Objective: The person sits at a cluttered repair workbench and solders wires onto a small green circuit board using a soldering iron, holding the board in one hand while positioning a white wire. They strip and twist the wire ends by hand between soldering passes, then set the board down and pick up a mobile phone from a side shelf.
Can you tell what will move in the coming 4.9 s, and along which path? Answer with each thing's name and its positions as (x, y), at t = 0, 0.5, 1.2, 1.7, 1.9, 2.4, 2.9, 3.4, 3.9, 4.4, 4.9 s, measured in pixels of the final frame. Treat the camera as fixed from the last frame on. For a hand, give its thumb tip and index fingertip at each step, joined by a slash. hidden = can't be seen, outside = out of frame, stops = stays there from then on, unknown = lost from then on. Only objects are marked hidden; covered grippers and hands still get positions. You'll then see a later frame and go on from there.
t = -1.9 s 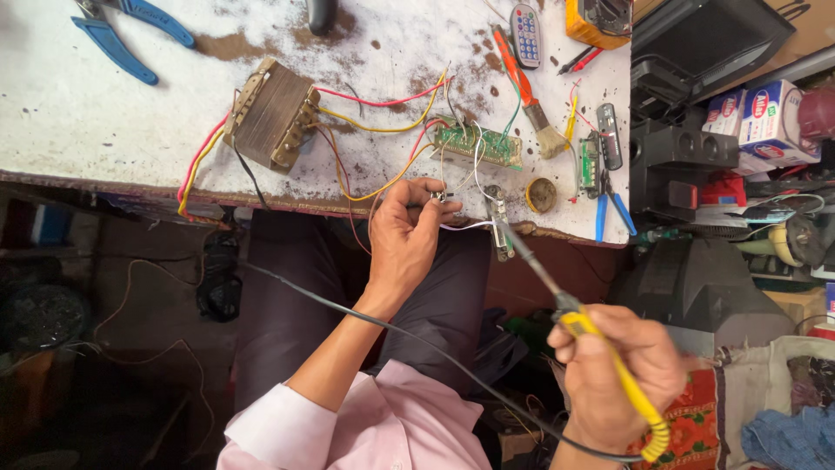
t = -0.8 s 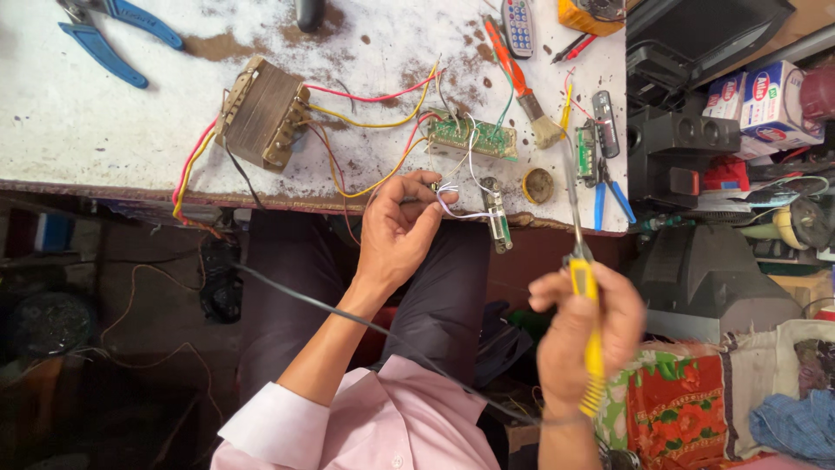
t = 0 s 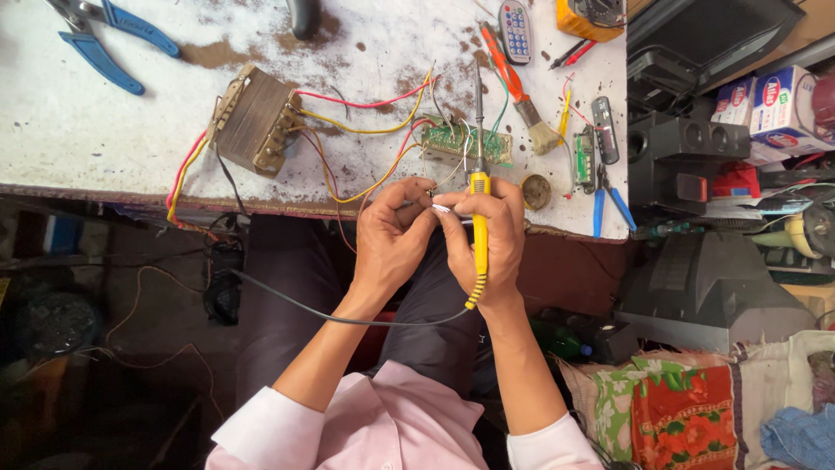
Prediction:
yellow soldering iron: (479, 187) (490, 179) (493, 181) (497, 188) (496, 185) (491, 178) (483, 180) (498, 162) (535, 194) (574, 303) (511, 298)
left hand: (434, 211)/(429, 202) (440, 215)/(439, 209) (437, 213)/(438, 208) (434, 209)/(434, 209) (435, 213)/(436, 211) (435, 212)/(436, 211) (430, 206)/(426, 208) (421, 205)/(419, 206) (418, 200)/(415, 204) stops
right hand: (440, 206)/(463, 205) (444, 203)/(471, 198) (448, 204)/(475, 197) (454, 212)/(478, 198) (457, 214)/(475, 199) (451, 202)/(470, 197) (443, 203)/(459, 197) (445, 186)/(472, 175) (503, 212)/(513, 202) (586, 315)/(594, 296) (499, 311)/(519, 299)

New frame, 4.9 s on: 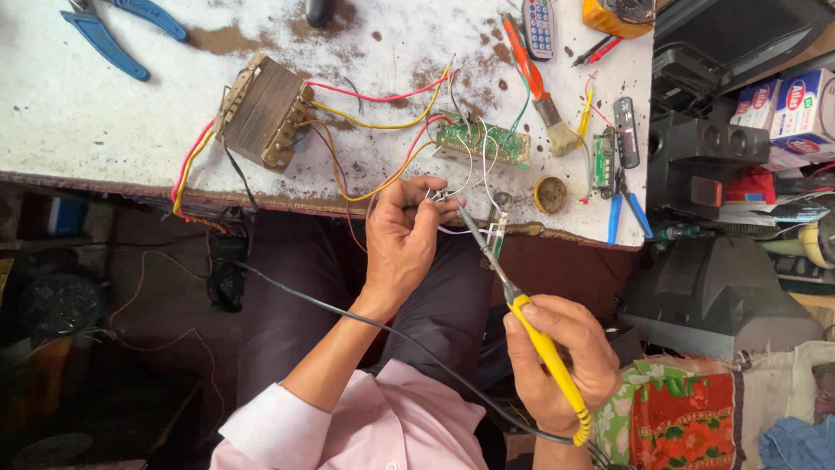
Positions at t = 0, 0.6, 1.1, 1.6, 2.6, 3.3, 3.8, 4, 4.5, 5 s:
yellow soldering iron: (523, 308) (498, 300) (493, 293) (493, 293) (534, 299) (553, 310) outside outside hidden hidden
left hand: (427, 198)/(427, 205) (429, 198)/(429, 205) (429, 198)/(429, 205) (430, 198)/(429, 205) (429, 199)/(428, 206) (426, 202)/(425, 207) (434, 199)/(440, 193) (436, 197)/(443, 188) (424, 196)/(423, 195) (422, 197)/(421, 193)
right hand: (510, 320)/(532, 310) (486, 314)/(497, 302) (481, 307)/(492, 293) (482, 306)/(493, 292) (521, 307)/(540, 299) (554, 329)/(576, 304) outside outside (351, 239)/(344, 218) (479, 214)/(483, 200)

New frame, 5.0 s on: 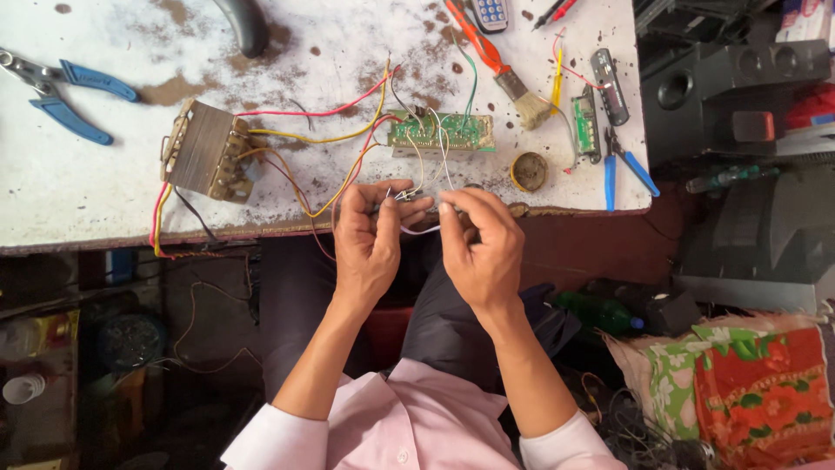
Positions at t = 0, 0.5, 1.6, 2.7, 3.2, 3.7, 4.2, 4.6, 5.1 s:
small metal potentiometer: (406, 196) (414, 200) (433, 193) stops
left hand: (390, 200)/(390, 196) (396, 199)/(395, 188) (419, 203)/(418, 194) (419, 199)/(420, 191) (417, 199)/(418, 193) (420, 199)/(421, 194) (422, 198)/(426, 189) stops
right hand: (446, 207)/(447, 193) (432, 199)/(432, 190) (449, 182)/(444, 184) (449, 186)/(444, 182) (446, 184)/(442, 183) (448, 187)/(449, 190) (452, 194)/(453, 191) (454, 196)/(454, 190) (453, 204)/(450, 189)

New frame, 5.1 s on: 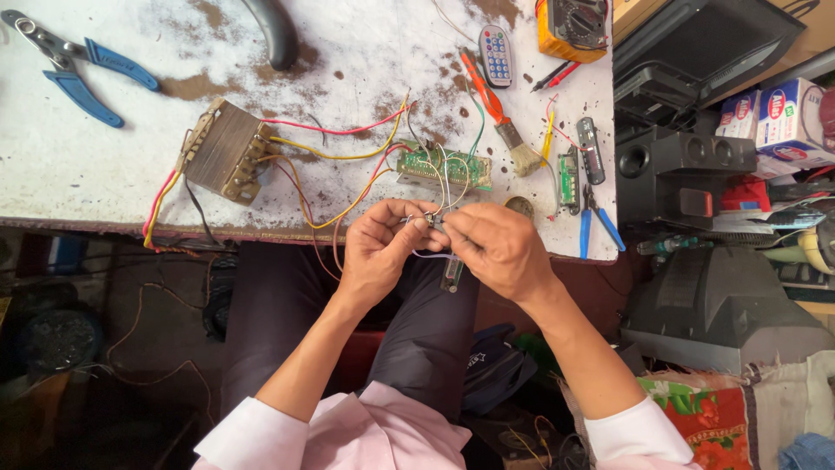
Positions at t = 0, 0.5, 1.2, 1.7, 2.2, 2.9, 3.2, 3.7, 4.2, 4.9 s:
right hand: (450, 233)/(450, 218) (449, 229)/(453, 217) (451, 228)/(452, 225) (452, 220)/(448, 232) stops

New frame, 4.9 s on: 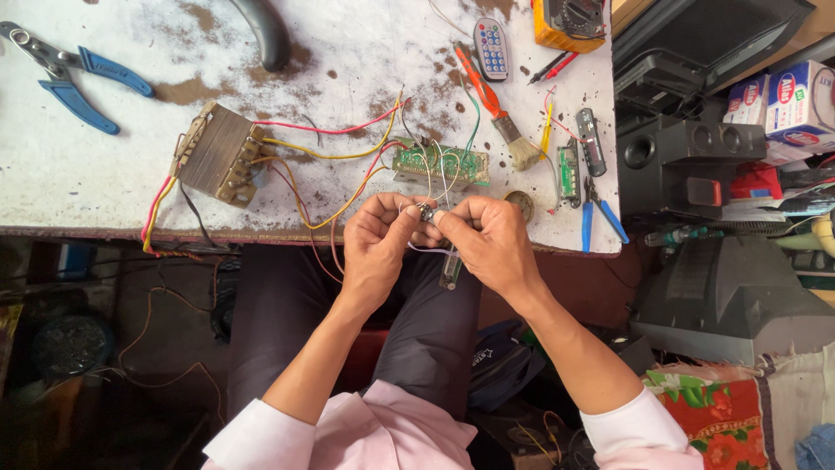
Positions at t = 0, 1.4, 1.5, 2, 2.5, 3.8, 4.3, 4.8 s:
left hand: (412, 209)/(415, 210) (408, 208)/(410, 212) (409, 208)/(409, 213) (412, 209)/(410, 216) (411, 207)/(411, 214) (413, 181)/(428, 190) (419, 203)/(425, 202) (414, 205)/(419, 205)

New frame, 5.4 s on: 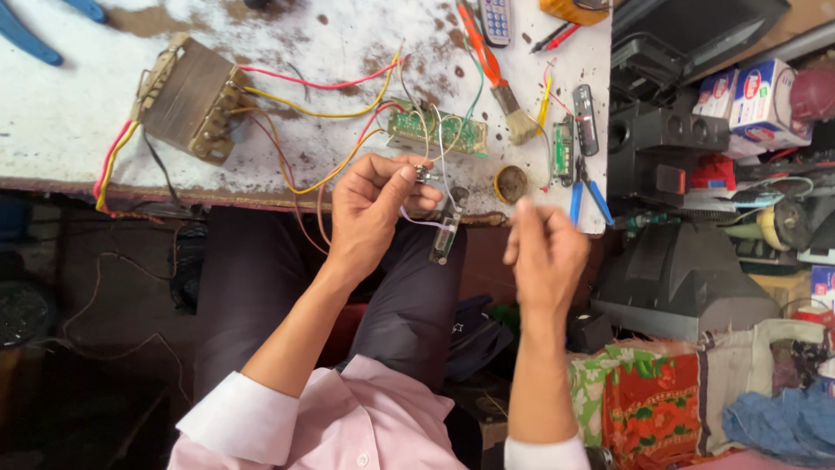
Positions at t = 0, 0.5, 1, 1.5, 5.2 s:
black audio module with green board and ribbon cable: (449, 226) (465, 219) (472, 225) (484, 204) hidden
left hand: (404, 170)/(407, 177) (400, 169)/(403, 171) (395, 168)/(395, 175) (401, 169)/(403, 169) outside
right hand: (514, 206)/(505, 218) (452, 245)/(458, 232) (461, 237)/(485, 232) (480, 214)/(497, 193) unknown

